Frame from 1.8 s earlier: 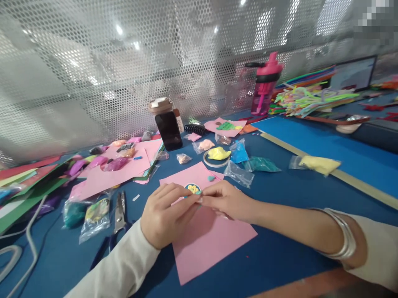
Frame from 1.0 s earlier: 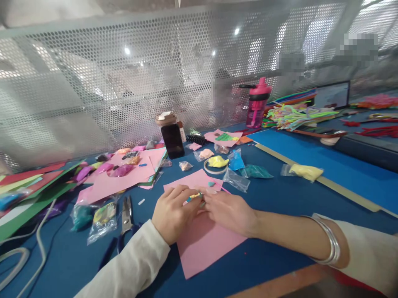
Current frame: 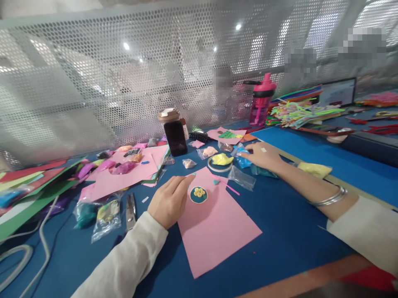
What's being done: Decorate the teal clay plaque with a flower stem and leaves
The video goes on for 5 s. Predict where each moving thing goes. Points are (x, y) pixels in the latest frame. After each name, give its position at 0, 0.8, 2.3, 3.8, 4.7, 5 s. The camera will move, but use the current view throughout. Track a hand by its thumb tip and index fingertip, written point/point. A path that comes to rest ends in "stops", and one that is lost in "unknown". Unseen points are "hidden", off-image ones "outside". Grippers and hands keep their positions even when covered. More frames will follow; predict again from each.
bag of blue clay: (242, 156) (222, 203) (240, 152) (215, 203) (243, 143) (241, 147)
left hand: (188, 188)/(196, 180) (203, 198)/(205, 193) (188, 183)/(190, 184) (206, 207)/(205, 211) (180, 181)/(179, 195) (192, 188)/(195, 187)
right hand: (239, 152)/(243, 153) (220, 197)/(216, 201) (245, 157)/(245, 154) (223, 195)/(217, 200) (247, 151)/(243, 143) (224, 162)/(223, 150)

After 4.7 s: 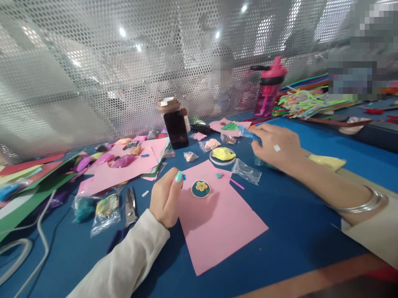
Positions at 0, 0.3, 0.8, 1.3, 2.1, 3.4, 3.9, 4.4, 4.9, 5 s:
bag of blue clay: (248, 134) (247, 139) (244, 148) stops
small bag of bright yellow clay: (223, 153) (222, 153) (211, 169) (209, 189) (217, 193) (219, 191) (213, 189) (215, 192) (216, 202) (216, 201)
lump of blue and yellow blended clay: (183, 177) (185, 181) (189, 186) (193, 192) (195, 199) (173, 177) (177, 184) hidden hidden hidden
left hand: (180, 175)/(180, 189) (193, 183)/(196, 181) (195, 184)/(197, 176) (208, 194)/(199, 186) (199, 192)/(202, 196) (178, 178)/(183, 178) (194, 179)/(194, 181) (205, 194)/(205, 194) (205, 193)/(202, 199) (202, 192)/(200, 198)
right hand: (253, 142)/(248, 134) (227, 154)/(226, 142) (223, 171)/(216, 160) (221, 192)/(213, 189) (218, 195)/(223, 196) (222, 191)/(208, 180) (217, 192)/(210, 182) (219, 194)/(211, 182) (214, 197)/(207, 192) (216, 196)/(210, 193)

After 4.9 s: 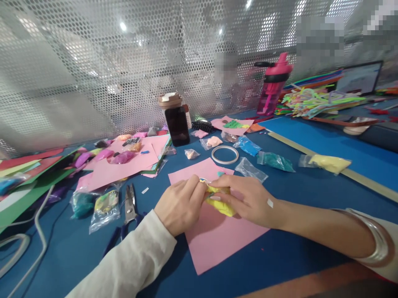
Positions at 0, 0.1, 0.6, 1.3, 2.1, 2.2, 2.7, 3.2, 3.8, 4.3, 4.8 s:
small bag of bright yellow clay: (220, 201) (219, 200) (231, 193) (234, 202) (227, 197) (230, 197) (222, 199) (229, 197) (238, 214) (225, 201) (225, 198)
left hand: (207, 192)/(204, 197) (204, 190)/(201, 196) (184, 173)/(185, 185) (217, 210)/(221, 215) (224, 206)/(222, 201) (223, 205)/(223, 201) (203, 191)/(208, 194) (197, 181)/(199, 182) (225, 208)/(225, 227) (215, 207)/(217, 218) (215, 210)/(211, 226)
right hand: (217, 196)/(209, 190) (219, 195)/(213, 191) (224, 188)/(219, 188) (224, 190)/(212, 187) (227, 196)/(214, 188) (227, 194)/(216, 187) (231, 188)/(218, 189) (231, 192)/(218, 182) (244, 212)/(222, 195) (226, 201)/(214, 193) (229, 200)/(213, 193)

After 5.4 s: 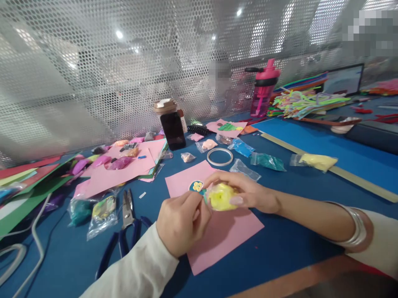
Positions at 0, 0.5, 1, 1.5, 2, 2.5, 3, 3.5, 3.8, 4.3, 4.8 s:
small bag of bright yellow clay: (222, 198) (227, 143) (221, 156) stops
lump of blue and yellow blended clay: hidden hidden (199, 189) (211, 196) (208, 198) (209, 196) (203, 189) (208, 197) (205, 191) (204, 192) (209, 197)
left hand: (202, 202)/(198, 218) (192, 195)/(200, 186) (199, 195)/(206, 179) (207, 205)/(213, 190) (198, 192)/(198, 199) (207, 198)/(209, 193) (186, 180)/(187, 174) (201, 192)/(203, 198) (176, 172)/(178, 171) (192, 184)/(194, 185) (209, 199)/(214, 199)
right hand: (222, 208)/(203, 192) (227, 151)/(216, 138) (217, 169)/(215, 181) (209, 205)/(212, 210) (210, 207)/(213, 214) (208, 218)/(198, 211) (211, 201)/(203, 203) (206, 209)/(205, 216) (210, 211)/(199, 206) (207, 203)/(205, 214) (206, 213)/(203, 217)

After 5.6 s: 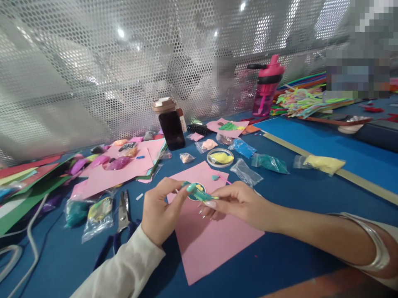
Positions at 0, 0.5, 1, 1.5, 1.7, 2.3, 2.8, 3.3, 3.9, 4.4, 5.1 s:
lump of blue and yellow blended clay: (200, 194) (207, 206) (201, 192) (205, 201) (206, 195) (201, 192) (203, 208) (201, 187) (201, 176) (205, 187) (203, 198)
left hand: (189, 187)/(190, 192) (212, 207)/(213, 203) (186, 185)/(179, 165) (197, 191)/(197, 197) (181, 178)/(182, 176) (188, 185)/(189, 186) (208, 211)/(207, 199) (189, 191)/(187, 197) (189, 187)/(185, 182) (197, 202)/(193, 183) (205, 202)/(198, 193)
right hand: (204, 205)/(200, 214) (203, 222)/(202, 228) (207, 213)/(195, 210) (205, 213)/(201, 226) (205, 207)/(196, 213) (205, 204)/(199, 210) (200, 212)/(199, 222) (209, 182)/(215, 203) (216, 177)/(212, 177) (212, 179)/(208, 180) (200, 224)/(198, 199)

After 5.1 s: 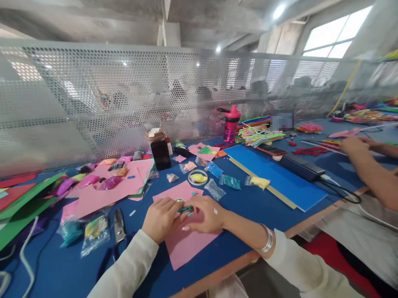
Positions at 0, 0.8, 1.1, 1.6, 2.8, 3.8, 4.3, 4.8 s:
lump of blue and yellow blended clay: (187, 209) (184, 210) (178, 200) (177, 205) (176, 199) (178, 201) (173, 204) (178, 207)
left hand: (189, 212)/(184, 207) (176, 210)/(176, 209) (171, 208)/(176, 196) (176, 212)/(180, 192) (177, 214)/(183, 199) (173, 202)/(174, 201) (167, 199)/(169, 199) (180, 212)/(179, 199)
right hand: (185, 227)/(184, 211) (186, 216)/(181, 213) (179, 195)/(175, 209) (177, 202)/(173, 214) (177, 206)/(173, 213) (180, 196)/(170, 214) (176, 208)/(178, 223) (177, 204)/(174, 221)

